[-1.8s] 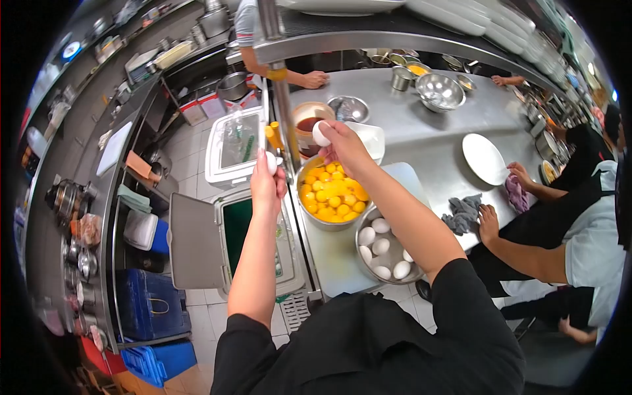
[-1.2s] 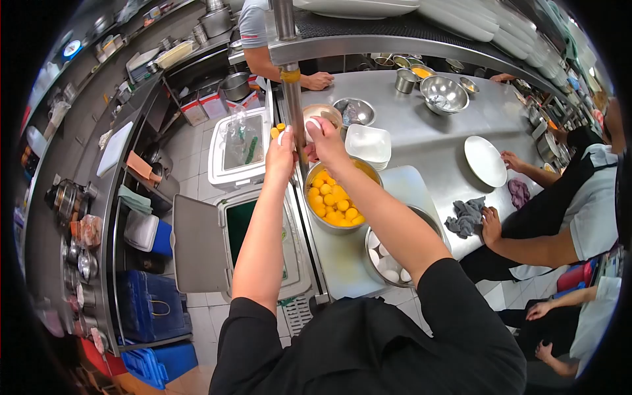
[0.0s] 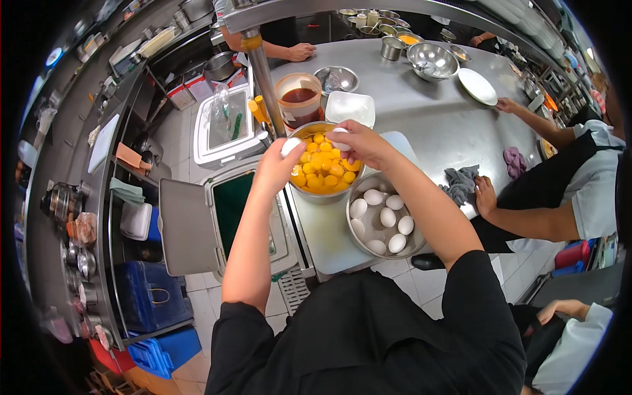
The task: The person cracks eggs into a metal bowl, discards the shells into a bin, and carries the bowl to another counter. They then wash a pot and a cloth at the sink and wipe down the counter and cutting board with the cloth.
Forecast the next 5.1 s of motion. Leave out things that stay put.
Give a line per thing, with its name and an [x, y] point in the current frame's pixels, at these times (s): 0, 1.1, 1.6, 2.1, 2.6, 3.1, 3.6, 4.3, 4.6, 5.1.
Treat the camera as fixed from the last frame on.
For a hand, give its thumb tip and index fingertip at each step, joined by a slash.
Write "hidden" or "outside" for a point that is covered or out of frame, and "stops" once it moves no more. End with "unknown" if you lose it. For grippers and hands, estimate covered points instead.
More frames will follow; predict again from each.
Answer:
white egg: [341, 138] [313, 148] [258, 208] hidden hidden hidden hidden hidden hidden hidden
white egg: [373, 197] [373, 197] [371, 198] [407, 178] [407, 149] [302, 98] [290, 109] [338, 130] [343, 129] [328, 148]
white egg: hidden hidden hidden hidden [375, 189] [243, 134] [263, 120] [315, 142] [319, 136] [248, 187]
left hand: [302, 146]/[294, 144] [315, 159]/[317, 138] [255, 185]/[241, 158] [371, 216]/[369, 211] [375, 196]/[376, 172] [230, 124]/[248, 132] [253, 109]/[266, 122] [319, 124]/[325, 135] [326, 127]/[328, 132] [256, 188]/[251, 185]
right hand: [330, 132]/[332, 134] [311, 144]/[316, 140] [378, 206]/[379, 195] [408, 190]/[415, 175] [406, 156]/[401, 138] [302, 93]/[301, 94] [284, 110]/[284, 105] [332, 140]/[325, 122] [337, 139]/[329, 119] [320, 138]/[323, 141]

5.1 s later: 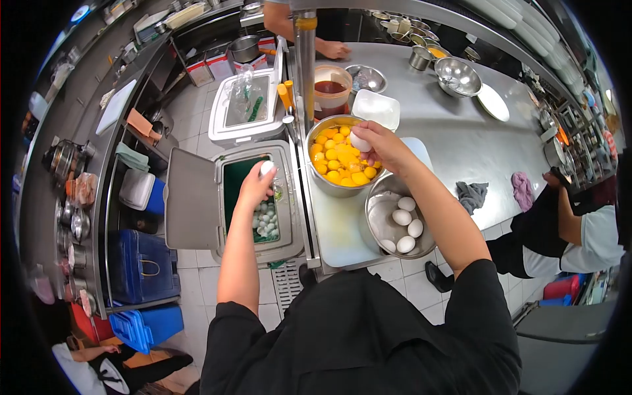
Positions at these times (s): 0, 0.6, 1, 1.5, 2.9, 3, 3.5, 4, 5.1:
white egg: [360, 140] [343, 140] [344, 144] [314, 134] hidden hidden hidden hidden hidden
white egg: hidden hidden hidden hidden [388, 166] [372, 154] [291, 116] [288, 98] [342, 132]
white egg: hidden hidden hidden hidden hidden [388, 153] [333, 92] [338, 82] [361, 114]
left hand: [276, 170]/[269, 166] [346, 150]/[343, 131] [345, 152]/[349, 129] [307, 147]/[310, 123] [397, 173]/[386, 156] [378, 157]/[371, 143] [282, 104]/[293, 114] [278, 83]/[287, 95] [352, 123]/[351, 133]
right hand: [353, 129]/[353, 133] [345, 122]/[340, 146] [342, 140]/[348, 138] [310, 145]/[313, 126] [389, 186]/[389, 155] [379, 174]/[378, 140] [326, 91]/[328, 90] [341, 77]/[344, 75] [359, 137]/[350, 119]

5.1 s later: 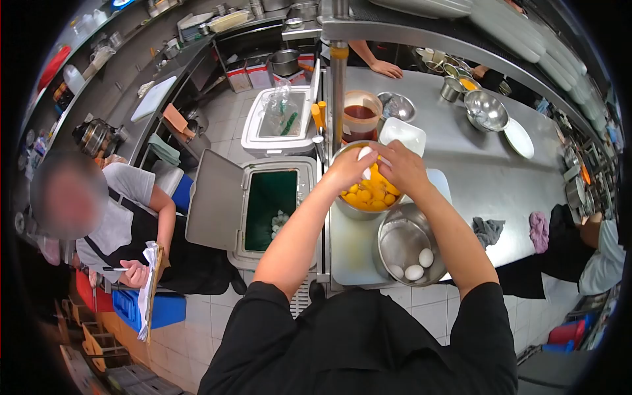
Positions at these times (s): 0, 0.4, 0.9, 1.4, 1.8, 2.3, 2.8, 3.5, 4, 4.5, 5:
white egg: [365, 158] [352, 156] hidden hidden hidden hidden hidden hidden hidden hidden hidden
white egg: [385, 143] [392, 156] [376, 170] [374, 165] [349, 159] hidden hidden hidden hidden hidden hidden
white egg: [426, 258] [426, 258] [426, 258] [426, 258] [426, 258] [420, 226] [410, 181] [360, 134] [372, 164] [299, 181] hidden
white egg: hidden hidden hidden hidden hidden hidden [404, 248] [404, 248] [404, 248] [404, 248] [411, 232]
left hand: [375, 151]/[374, 159] [361, 158]/[352, 152] [333, 171]/[325, 154] [370, 175]/[376, 159] [355, 167]/[351, 148] [292, 201]/[282, 183] [290, 189]/[285, 176] [342, 150]/[338, 139] [376, 176]/[378, 154] [297, 190]/[291, 165] [300, 195]/[292, 170]
right hand: [380, 165]/[374, 147] [382, 159]/[387, 150] [378, 152]/[370, 166] [378, 155]/[376, 159] [360, 159]/[365, 148] [421, 259]/[419, 255] [409, 185]/[402, 175] [369, 122]/[357, 126] [371, 158]/[377, 160] [394, 195]/[396, 193] [408, 243]/[403, 226]

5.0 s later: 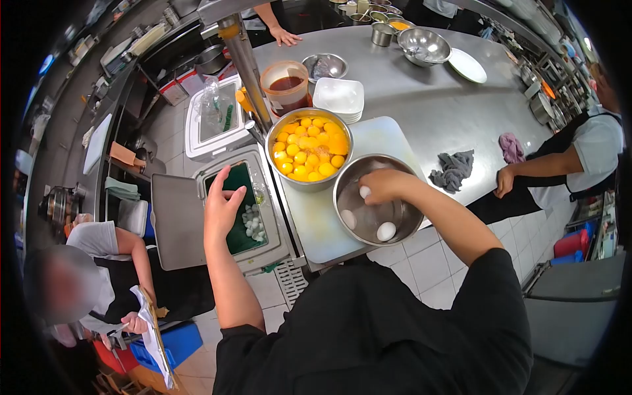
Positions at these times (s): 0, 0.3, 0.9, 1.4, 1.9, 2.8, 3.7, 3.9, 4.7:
white egg: [365, 192] [316, 114] [260, 99] [291, 118] [190, 152] hidden hidden hidden hidden
white egg: [386, 231] [386, 231] [386, 231] [386, 231] [386, 231] hidden [283, 84] [275, 92] [315, 116]
white egg: hidden hidden hidden hidden hidden hidden [233, 104] [244, 110] [291, 122]
left hand: [242, 190]/[227, 167] [248, 174]/[237, 155] [258, 132]/[252, 121] [287, 130]/[282, 110] [207, 166]/[204, 157] [349, 236]/[353, 227] [227, 96]/[240, 109] [238, 96]/[249, 109] [306, 118]/[302, 129]
right hand: [373, 202]/[363, 186] [323, 115]/[326, 108] [283, 85]/[276, 88] [302, 111]/[300, 111] [212, 150]/[216, 140] [388, 233]/[379, 218] [283, 77]/[283, 76] [275, 83]/[272, 83] [311, 127]/[300, 107]

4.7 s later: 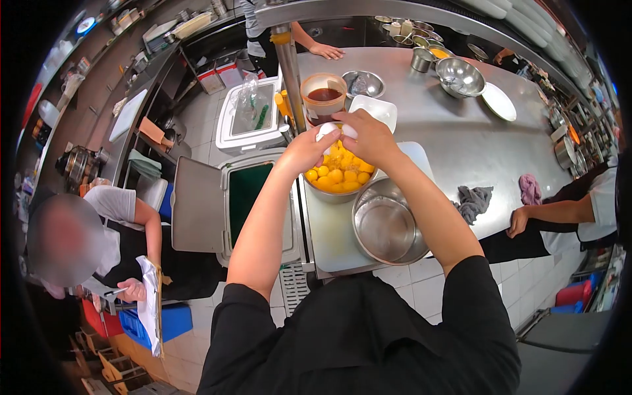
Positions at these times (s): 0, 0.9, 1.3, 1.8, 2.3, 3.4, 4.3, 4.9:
metal bowl of cracked eggs: [338, 165] [338, 165] [338, 165] [338, 165] [338, 165] [334, 179] [332, 194] [336, 195]
steel pot: [392, 221] [392, 221] [392, 221] [392, 221] [401, 216] [418, 175] stops
white egg: [349, 131] [329, 149] [322, 140] [258, 204] hidden hidden hidden hidden
left hand: [341, 131]/[335, 141] [332, 159]/[332, 137] [326, 156]/[327, 131] [245, 213]/[234, 198] [294, 185]/[292, 184] [298, 191]/[295, 200] [302, 217]/[297, 226] [302, 215]/[302, 222]
right hand: [343, 141]/[336, 120] [332, 132]/[329, 148] [323, 137]/[334, 127] [400, 150]/[402, 137] [412, 185]/[411, 176] [376, 216]/[378, 214] [372, 196]/[373, 202] [371, 198]/[376, 201]

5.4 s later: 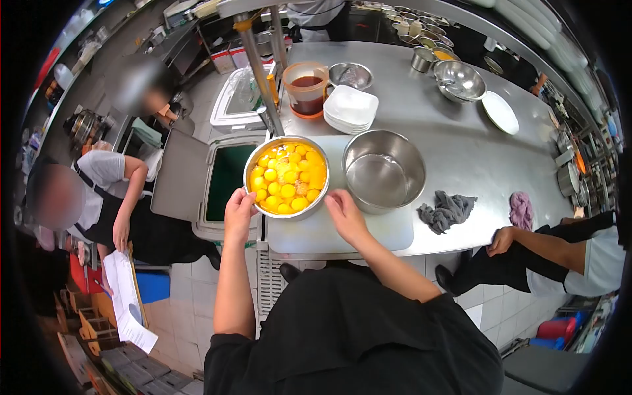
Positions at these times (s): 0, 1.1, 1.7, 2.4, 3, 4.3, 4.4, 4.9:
metal bowl of cracked eggs: [286, 177] [215, 195] [146, 190] [101, 179] [103, 127] [109, 108] [109, 108] hidden
left hand: [253, 192]/[250, 199] [190, 198]/[190, 201] [138, 204]/[139, 205] [100, 191]/[100, 191] [100, 140]/[98, 143] [100, 102]/[100, 101] [112, 88]/[113, 86] [159, 135]/[162, 136]
right hand: [328, 198]/[332, 197] [255, 198]/[259, 197] [171, 183]/[173, 183] [113, 169]/[115, 169] [114, 119]/[116, 118] [128, 97]/[129, 97] [134, 92]/[136, 91] [134, 99]/[140, 95]

